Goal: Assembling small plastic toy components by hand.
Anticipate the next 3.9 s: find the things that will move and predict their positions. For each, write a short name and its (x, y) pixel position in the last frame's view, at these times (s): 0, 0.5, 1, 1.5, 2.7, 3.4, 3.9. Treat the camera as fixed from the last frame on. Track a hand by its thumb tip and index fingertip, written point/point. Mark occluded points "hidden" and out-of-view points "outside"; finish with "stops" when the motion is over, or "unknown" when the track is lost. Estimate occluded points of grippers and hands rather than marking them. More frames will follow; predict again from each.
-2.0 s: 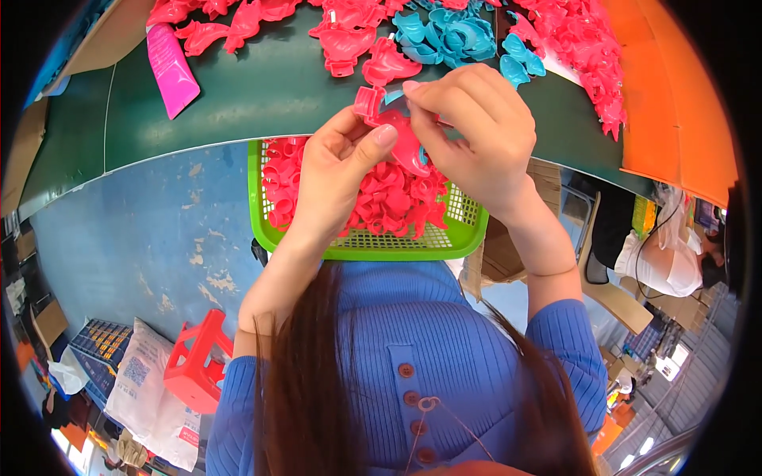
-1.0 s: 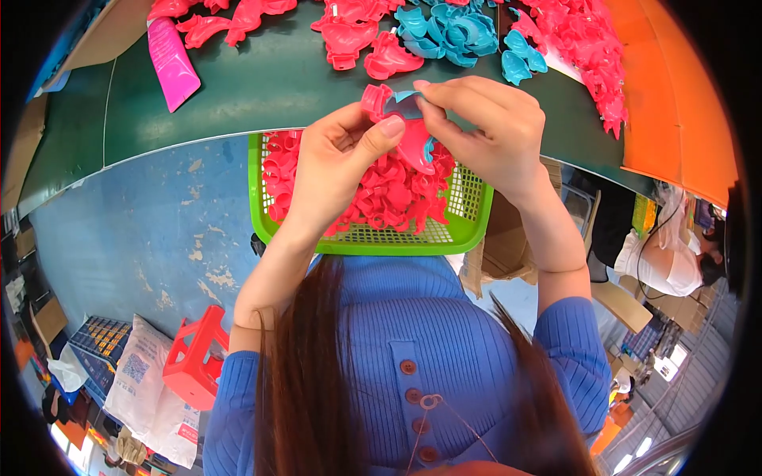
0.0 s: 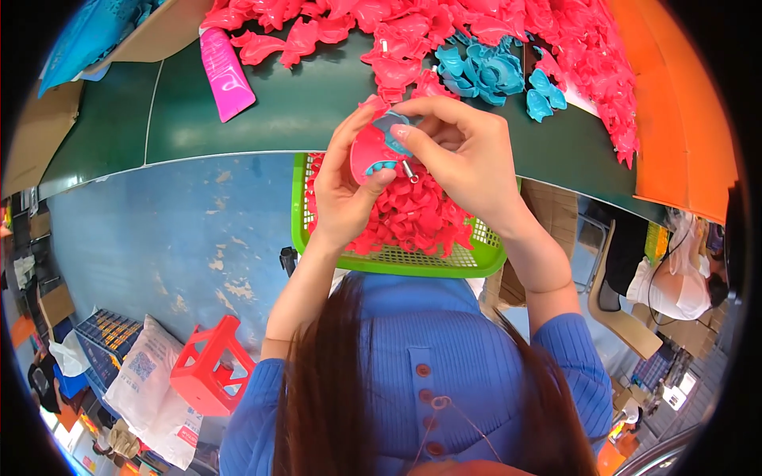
pink toy body shell with metal pin: (371, 150) (284, 132) (282, 136) (438, 135) (491, 167) (487, 164) (485, 168)
teal toy belly piece: (396, 129) (314, 127) (313, 135) (467, 154) hidden hidden hidden
pink toy half shell: hidden hidden hidden (529, 140) (512, 156) (508, 153) (501, 158)
left hand: (405, 177)/(365, 110) (291, 154)/(276, 112) (283, 159)/(276, 114) (433, 153)/(439, 110) (485, 163)/(495, 139) (483, 158)/(494, 139) (482, 160)/(497, 147)
right hand: (405, 134)/(400, 112) (309, 38)/(312, 26) outside (529, 155)/(533, 144) (505, 204)/(510, 138) (506, 195)/(511, 136) (497, 198)/(500, 141)

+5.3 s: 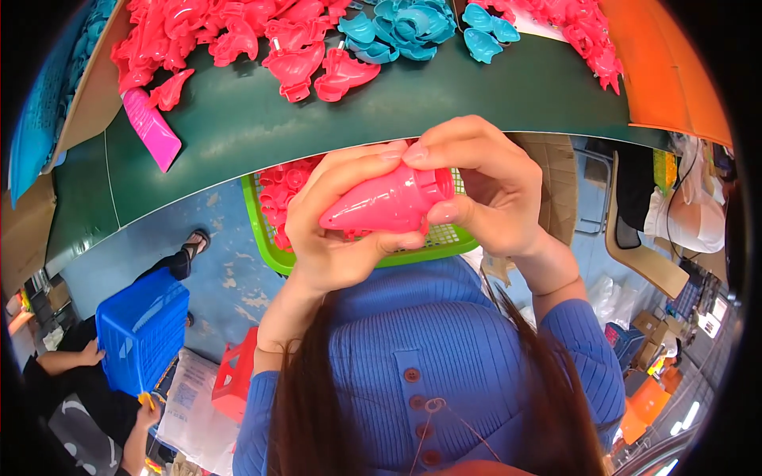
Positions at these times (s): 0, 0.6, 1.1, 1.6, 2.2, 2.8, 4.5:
pink toy body shell with metal pin: (383, 212) (397, 153) (379, 148) (275, 144) (285, 170) (377, 162) (457, 163)
teal toy belly piece: hidden (427, 150) (410, 136) (293, 130) (292, 162) hidden (464, 144)
pink toy half shell: (381, 196) (405, 173) (388, 162) (274, 154) (276, 183) (381, 158) (455, 172)
pink plastic ring: hidden hidden hidden hidden hidden (420, 155) (500, 166)
left hand: (423, 235)/(389, 149) (425, 200)/(407, 114) (422, 180)/(381, 113) (254, 164)/(276, 120) (235, 184)/(288, 139) (392, 177)/(370, 133) (474, 190)/(436, 116)
right hand: (426, 221)/(411, 150) (431, 121)/(414, 127) (411, 164)/(387, 114) (396, 177)/(389, 166) (378, 202)/(375, 190) (430, 152)/(411, 131) (479, 184)/(480, 134)

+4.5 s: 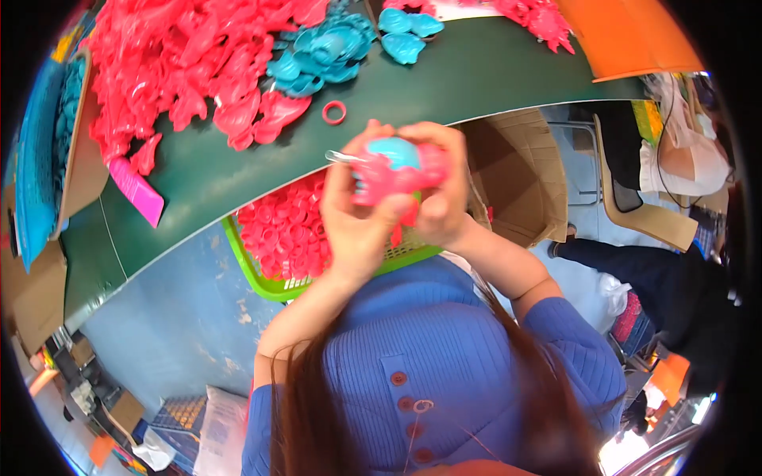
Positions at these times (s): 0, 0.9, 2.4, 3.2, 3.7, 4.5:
pink toy body shell: hidden hidden (319, 173) (332, 174) (341, 161) (330, 179)
small metal pin: hidden hidden hidden hidden (489, 5) (357, 150)
left hand: (407, 195)/(367, 131) (381, 213)/(383, 180) (317, 186)/(298, 153) (335, 193)/(312, 159) (341, 187)/(318, 150) (333, 196)/(310, 153)
right hand: (411, 189)/(413, 137) (505, 154)/(504, 164) (503, 38)/(507, 34) (491, 7)/(499, 4) (486, 11)/(488, 9) (371, 144)/(366, 139)

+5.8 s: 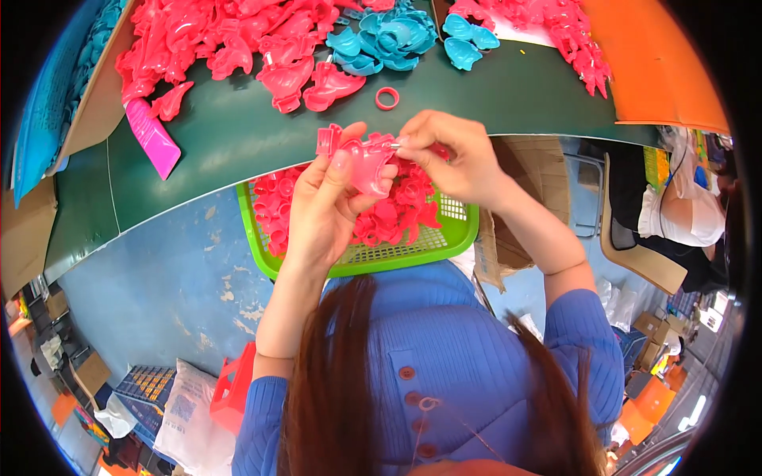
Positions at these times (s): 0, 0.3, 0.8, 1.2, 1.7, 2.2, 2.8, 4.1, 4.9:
pink toy body shell: (361, 161) (350, 150) (357, 153) (337, 147) (325, 141) (320, 146) (324, 148) (327, 153) (329, 134)
small metal pin: (394, 144) (390, 134) (395, 137) (375, 125) (345, 102) (328, 106) (328, 106) (332, 110) (362, 110)
small teal toothed piece: hidden hidden hidden hidden (393, 79) (353, 123) (356, 115) (344, 133) (358, 140)
left hand: (342, 155)/(360, 128) (339, 159)/(343, 123) (348, 160)/(350, 125) (335, 158)/(327, 121) (338, 154)/(310, 121) (337, 155)/(302, 129) (348, 158)/(307, 131) (355, 163)/(312, 139) (352, 158)/(312, 113)
right hand: (407, 155)/(412, 150) (451, 85)/(450, 81) (427, 14)/(416, 9) (427, 1)/outside (396, 94)/(380, 72) (366, 128)/(348, 103) (370, 122)/(360, 110) (373, 155)/(354, 141) (474, 57)/(485, 53)

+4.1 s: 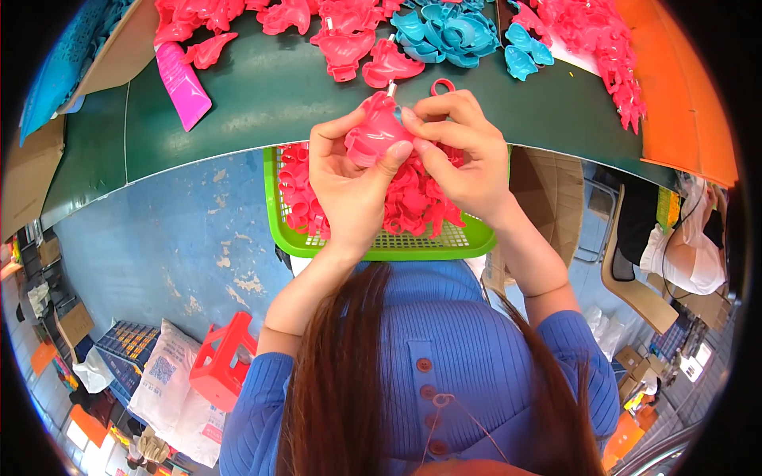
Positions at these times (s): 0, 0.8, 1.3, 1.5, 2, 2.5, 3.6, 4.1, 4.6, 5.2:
pink toy body shell: (377, 132) (383, 113) (422, 130) (416, 131) (409, 128) stops
small metal pin: (392, 89) (421, 96) (461, 143) (455, 144) hidden hidden hidden hidden hidden hidden
small teal toothed piece: (399, 115) (412, 125) (437, 155) (432, 155) (427, 151) (426, 151) (425, 154) (429, 151) stops
teal toy belly piece: (520, 63) (516, 65) (509, 84) (454, 98) (418, 102) stops
left hand: (406, 148)/(363, 115) (405, 142)/(367, 88) (421, 142)/(413, 98) (415, 144)/(408, 105) (406, 148)/(392, 110) (408, 146)/(395, 109) (409, 149)/(393, 111) (408, 147)/(393, 107) stops
right hand: (424, 143)/(409, 125) (527, 69)/(537, 67) (504, 89)/(501, 66) (455, 97)/(456, 75) (436, 107)/(436, 93) (432, 109)/(441, 103) (437, 109)/(445, 111) (442, 106)/(452, 106) (438, 104)/(447, 107) (438, 101)/(448, 101)

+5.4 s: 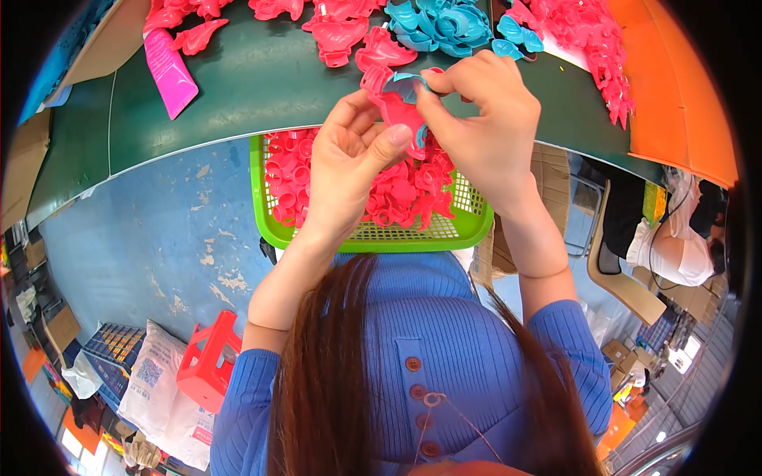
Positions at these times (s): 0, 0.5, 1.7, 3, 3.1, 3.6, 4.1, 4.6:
pink toy body shell: (399, 113) (401, 117) (411, 120) (399, 107) (391, 113) (270, 136) (231, 134) (268, 114)
small metal pin: hidden hidden hidden hidden (420, 136) (296, 179) (250, 167) (270, 151)
small teal toothed piece: (421, 136) (422, 140) (431, 146) (405, 132) (402, 131) (267, 158) (225, 152) (251, 126)
teal toy belly piece: (406, 87) (406, 94) (418, 99) (414, 91) (413, 94) (301, 130) (258, 133) (298, 118)
pink toy half shell: (276, 7) (276, 7) (276, 7) (276, 7) (276, 7) (276, 7) (257, 4) (404, 29)
left hand: (407, 129)/(388, 90) (408, 133)/(388, 93) (420, 142)/(411, 105) (389, 113)/(357, 61) (409, 150)/(384, 84) (328, 158)/(246, 109) (280, 145)/(216, 112) (303, 133)/(259, 87)
right hand: (430, 89)/(437, 87) (428, 95)/(438, 94) (442, 99)/(451, 98) (426, 93)/(432, 86) (416, 98)/(424, 82) (305, 139)/(318, 106) outside (459, 12)/(447, 16)

